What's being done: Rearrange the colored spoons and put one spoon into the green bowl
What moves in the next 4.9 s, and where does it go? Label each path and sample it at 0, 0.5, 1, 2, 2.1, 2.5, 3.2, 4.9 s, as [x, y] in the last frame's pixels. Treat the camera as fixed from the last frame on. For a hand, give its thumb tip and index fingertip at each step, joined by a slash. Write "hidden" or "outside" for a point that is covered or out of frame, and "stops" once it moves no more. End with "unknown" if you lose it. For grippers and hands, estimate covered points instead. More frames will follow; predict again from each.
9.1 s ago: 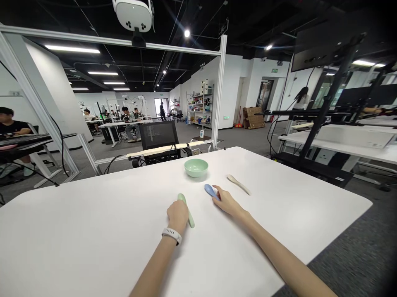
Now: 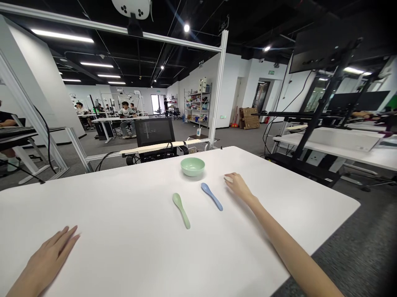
beige spoon: [229, 180] [209, 172] [194, 167] [196, 170] [196, 170] [196, 170] [196, 168] [234, 184]

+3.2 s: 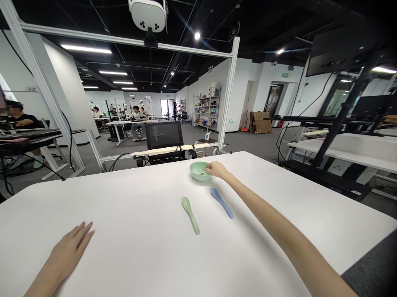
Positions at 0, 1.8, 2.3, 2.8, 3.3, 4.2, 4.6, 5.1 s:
green spoon: [190, 214] [190, 214] [190, 214] [190, 214] [196, 205] [215, 202] stops
blue spoon: [222, 202] [222, 202] [222, 202] [222, 202] [222, 202] [194, 210] [188, 213] [187, 213]
beige spoon: [205, 172] [245, 191] stops
right hand: [207, 169]/[207, 170] [247, 192]/[246, 193] [246, 192]/[246, 193] [234, 187]/[235, 190] [196, 206]/[198, 208] [214, 201]/[217, 203] [214, 204]/[218, 205] [219, 206]/[221, 208]

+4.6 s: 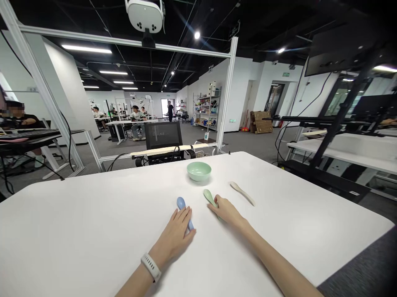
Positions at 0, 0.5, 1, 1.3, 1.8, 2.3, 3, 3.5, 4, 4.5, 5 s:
beige spoon: [242, 192] [242, 192] [242, 192] [242, 192] [242, 192] [242, 192] [242, 192] [242, 192] [242, 192] [241, 191] [212, 168]
left hand: [195, 229]/[196, 210] [192, 230]/[195, 210] [191, 230]/[193, 208] [191, 230]/[192, 210] [192, 230]/[192, 210] [192, 229]/[193, 208] [84, 231]/[82, 217] [78, 236]/[80, 225] [82, 237]/[84, 227] stops
right hand: [210, 204]/[214, 205] [215, 206]/[217, 208] [214, 205]/[217, 207] [214, 204]/[217, 206] [213, 204]/[217, 206] [213, 204]/[216, 205] [221, 190]/[222, 190] [219, 193]/[215, 190] [219, 193]/[214, 190] [244, 192]/[242, 192] [212, 170]/[212, 170]

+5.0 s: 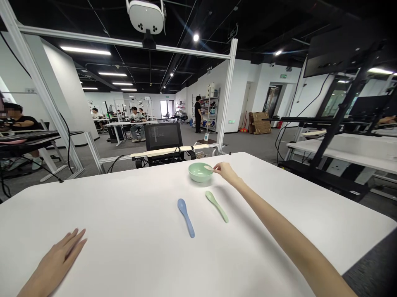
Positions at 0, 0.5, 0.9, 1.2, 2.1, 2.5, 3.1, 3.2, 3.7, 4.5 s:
blue spoon: [186, 217] [186, 217] [186, 217] [186, 217] [186, 217] [186, 217] [186, 217] [185, 215] [203, 196] [247, 192]
beige spoon: [213, 169] [203, 174] [205, 174] [205, 174] [205, 173] [202, 168] [170, 208] [168, 211] [182, 217] [182, 218]
left hand: [81, 242]/[83, 232] [82, 243]/[84, 232] [82, 243]/[84, 233] [81, 243]/[84, 232] [81, 242]/[86, 232] [98, 225]/[101, 221] [174, 200]/[174, 213] [173, 201]/[170, 217] [186, 212]/[179, 212] [187, 217]/[180, 214]
right hand: [213, 171]/[213, 171] [203, 175]/[203, 175] [216, 172]/[213, 171] [224, 194]/[220, 189] [207, 170]/[207, 171] [202, 166]/[200, 168] [176, 204]/[177, 211] [179, 208]/[180, 208] [205, 201]/[201, 194] [246, 194]/[242, 193]

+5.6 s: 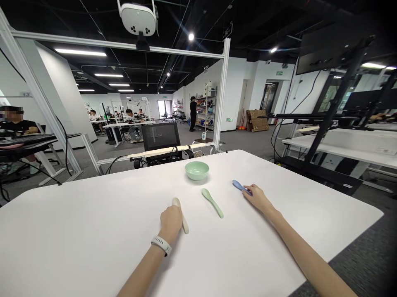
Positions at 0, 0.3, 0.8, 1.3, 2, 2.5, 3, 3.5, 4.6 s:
beige spoon: [181, 216] [182, 216] [181, 215] [180, 215] [180, 215] [180, 215] [180, 215] [185, 202] [200, 172]
right hand: [243, 190]/[241, 188] [244, 190]/[241, 188] [243, 190]/[242, 187] [223, 186]/[218, 182] [218, 191]/[214, 188] [218, 191]/[214, 188] [189, 201]/[188, 198] [186, 205]/[184, 202] [200, 167]/[201, 169]

